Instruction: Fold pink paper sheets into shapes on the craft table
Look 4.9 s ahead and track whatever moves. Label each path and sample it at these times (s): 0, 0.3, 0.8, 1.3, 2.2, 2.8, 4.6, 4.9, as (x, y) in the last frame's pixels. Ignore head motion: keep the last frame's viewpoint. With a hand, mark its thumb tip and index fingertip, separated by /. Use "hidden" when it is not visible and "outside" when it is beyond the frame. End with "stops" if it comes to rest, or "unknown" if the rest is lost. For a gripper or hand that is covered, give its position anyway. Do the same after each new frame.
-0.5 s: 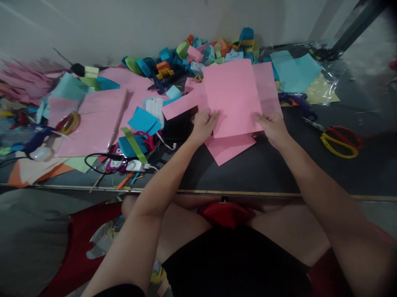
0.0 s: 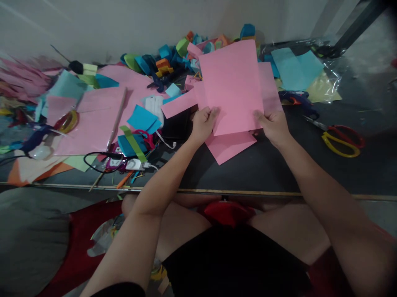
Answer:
large pink paper sheet: (233, 90) (233, 89) (232, 89) (237, 97) (244, 106) (238, 119) (240, 117) (242, 112)
dark blue glue gun: (301, 100) (301, 100) (301, 100) (301, 100) (301, 100) (301, 100) (316, 73) (316, 73)
left hand: (219, 106)/(208, 121) (218, 106)/(213, 117) (218, 108)/(212, 110) (220, 110)/(214, 100) (229, 121)/(219, 99) (227, 117)/(222, 122) stops
right hand: (251, 108)/(252, 123) (249, 109)/(251, 124) (243, 121)/(251, 132) (246, 116)/(250, 125) (262, 98)/(256, 104) (253, 105)/(255, 115) (304, 92)/(347, 75) (281, 94)/(290, 85)

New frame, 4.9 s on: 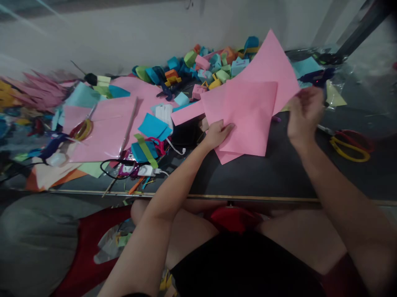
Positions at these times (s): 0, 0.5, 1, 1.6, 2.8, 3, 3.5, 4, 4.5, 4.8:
large pink paper sheet: (248, 118) (243, 122) (241, 111) (247, 130) (244, 145) (243, 137) (238, 125) (248, 96) (250, 94) (250, 94)
left hand: (233, 125)/(229, 130) (231, 124)/(227, 130) (230, 119)/(227, 123) (237, 137)/(230, 141) (232, 116)/(217, 130) (227, 112)/(215, 127) (215, 106)/(210, 122) (227, 113)/(222, 126) (230, 116)/(222, 128) (230, 115)/(226, 121)
right hand: (287, 101)/(295, 92) (264, 121)/(263, 116) (266, 112)/(263, 118) (270, 109)/(270, 120) (266, 112)/(264, 114) (260, 119)/(256, 122) (254, 124)/(253, 129) (267, 112)/(273, 128) (269, 111)/(275, 129) (265, 112)/(274, 130)

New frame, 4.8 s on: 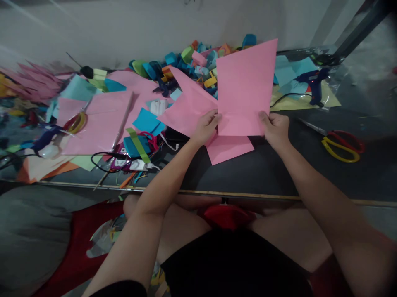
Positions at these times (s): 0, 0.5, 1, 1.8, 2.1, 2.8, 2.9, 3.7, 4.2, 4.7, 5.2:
large pink paper sheet: (244, 91) (250, 83) (252, 83) (245, 81) (248, 93) (248, 97) (248, 97) (259, 110) (267, 107) (266, 109) (265, 110)
left hand: (224, 112)/(221, 118) (227, 117)/(221, 125) (225, 118)/(222, 124) (248, 132)/(240, 143) (246, 134)/(235, 144) (235, 134)/(226, 141) (235, 133)/(225, 141) (237, 131)/(232, 123) (234, 131)/(234, 132) (236, 133)/(235, 133) (237, 134)/(235, 134)
right hand: (259, 110)/(268, 128) (263, 108)/(270, 127) (267, 108)/(271, 126) (251, 119)/(250, 136) (263, 110)/(261, 132) (288, 98)/(286, 112) (291, 101)/(291, 109) (245, 125)/(247, 131) (244, 133)/(243, 130) (247, 133)/(250, 133) (244, 135)/(244, 133)

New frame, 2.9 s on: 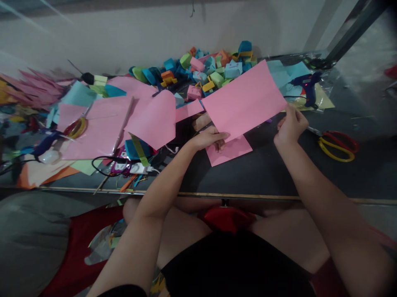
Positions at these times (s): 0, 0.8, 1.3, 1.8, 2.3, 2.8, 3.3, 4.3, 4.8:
large pink paper sheet: (245, 101) (255, 113) (263, 110) (263, 112) (261, 113) (251, 113) (239, 112) (248, 119) (242, 120)
left hand: (233, 136)/(224, 143) (235, 133)/(230, 126) (233, 134)/(232, 135) (234, 135)/(233, 135) (235, 137)/(234, 136) (222, 125)/(221, 125) (206, 113)/(204, 113) (245, 157)/(248, 150) (223, 116)/(223, 120)
right hand: (286, 104)/(286, 112) (243, 127)/(245, 134) (242, 135)/(241, 132) (245, 135)/(247, 135) (242, 137)/(242, 135) (252, 131)/(254, 129) (264, 125)/(267, 119) (254, 117)/(255, 118) (258, 115)/(256, 117)

